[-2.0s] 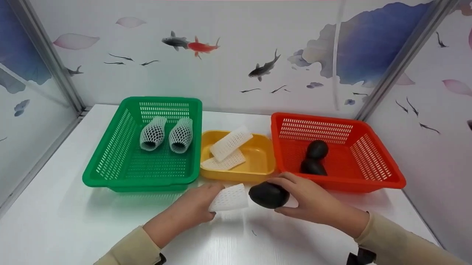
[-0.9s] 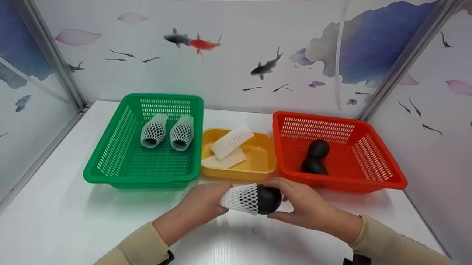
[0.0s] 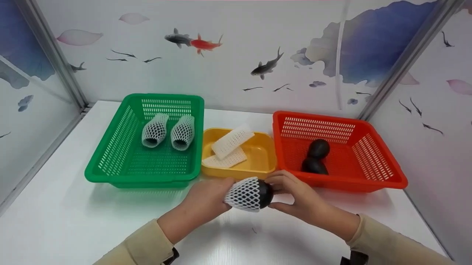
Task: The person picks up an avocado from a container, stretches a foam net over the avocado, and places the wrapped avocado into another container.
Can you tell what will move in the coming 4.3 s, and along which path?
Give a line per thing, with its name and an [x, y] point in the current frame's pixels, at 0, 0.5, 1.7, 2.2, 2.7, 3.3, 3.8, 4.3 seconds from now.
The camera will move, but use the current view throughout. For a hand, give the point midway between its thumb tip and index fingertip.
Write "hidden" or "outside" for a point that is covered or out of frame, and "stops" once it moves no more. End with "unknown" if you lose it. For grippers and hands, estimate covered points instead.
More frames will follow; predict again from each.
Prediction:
dark avocado: [254, 194] [249, 195] [241, 192] [242, 194] [242, 196] [245, 192] stops
left hand: [239, 197] [237, 198] [242, 191] [243, 194] [250, 194] [253, 192] [255, 188] [252, 192]
right hand: [269, 197] [265, 197] [255, 195] [258, 194] [255, 195] [252, 193] [255, 193] [259, 191]

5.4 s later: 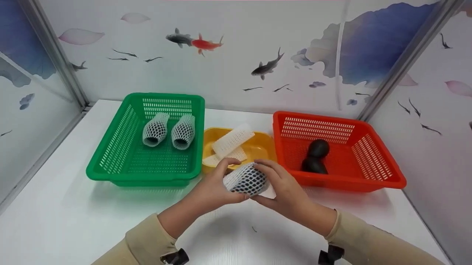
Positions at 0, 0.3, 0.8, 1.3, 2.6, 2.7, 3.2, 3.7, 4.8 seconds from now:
dark avocado: [249, 180] [251, 172] [252, 170] [252, 168] [242, 157] [239, 156] [211, 147] [180, 141] [148, 114]
white foam net: [246, 180] [249, 170] [252, 165] [252, 164] [243, 153] [241, 151] [212, 145] [185, 137] [149, 111]
left hand: [249, 179] [247, 174] [248, 173] [247, 172] [237, 157] [235, 157] [213, 148] [185, 139] [152, 120]
right hand: [256, 183] [260, 175] [262, 169] [258, 172] [258, 162] [255, 160] [229, 152] [202, 174] [193, 179]

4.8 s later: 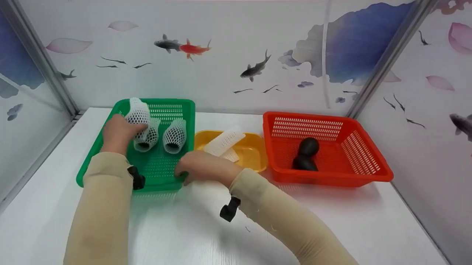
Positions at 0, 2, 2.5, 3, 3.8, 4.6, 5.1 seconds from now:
dark avocado: [138, 120] hidden hidden [128, 148] stops
white foam net: [138, 116] hidden hidden [128, 145] stops
right hand: [185, 182] [184, 183] [184, 182] [187, 179] [235, 156] [281, 158] [299, 160]

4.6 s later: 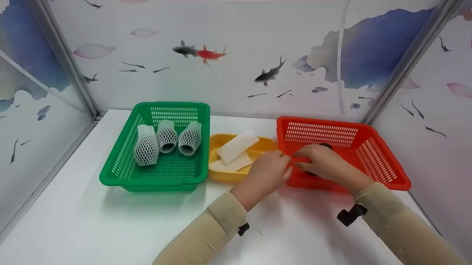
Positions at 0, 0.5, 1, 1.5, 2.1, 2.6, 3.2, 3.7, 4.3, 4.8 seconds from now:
dark avocado: [319, 169] [319, 169] [315, 166] [317, 164] [319, 162] [316, 159] [292, 166] [276, 165] [265, 169] [258, 184]
left hand: [291, 168] [305, 182] [305, 183] [305, 183] [307, 178] [302, 160] [290, 166] [280, 169] [265, 171] [255, 187]
right hand: [295, 163] [313, 165] [309, 170] unknown

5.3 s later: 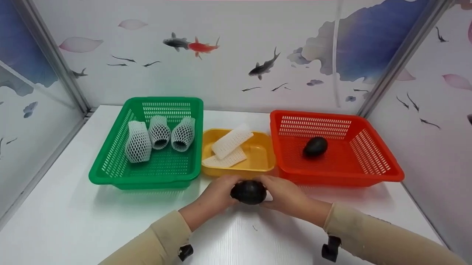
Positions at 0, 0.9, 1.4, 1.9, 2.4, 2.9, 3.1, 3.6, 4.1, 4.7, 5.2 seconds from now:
white foam net: [232, 141] [232, 141] [232, 141] [232, 141] [232, 141] [237, 139] [237, 138] [240, 137] [244, 146] [249, 156] [248, 170]
left hand: [247, 191] [247, 190] [247, 189] [245, 168] [241, 149] [234, 143] [232, 142] [232, 141] [235, 150] [238, 158] [242, 167]
right hand: [260, 194] [259, 193] [255, 191] [257, 187] [257, 177] [255, 175] [255, 176] [256, 175] [256, 167] [257, 160] [255, 168]

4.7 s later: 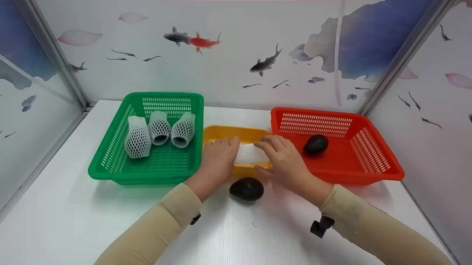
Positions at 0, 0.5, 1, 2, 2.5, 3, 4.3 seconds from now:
dark avocado: [247, 189] [247, 189] [247, 189] [249, 192] [250, 189] [259, 187] [255, 189]
white foam net: [250, 153] [249, 166] [243, 178] [229, 186] [227, 191] [225, 188] [234, 189]
left hand: [239, 155] [242, 163] [234, 177] [217, 191] [211, 191] [212, 193] [221, 193]
right hand: [258, 157] [256, 165] [253, 177] [252, 191] [253, 188] [263, 188] [259, 190]

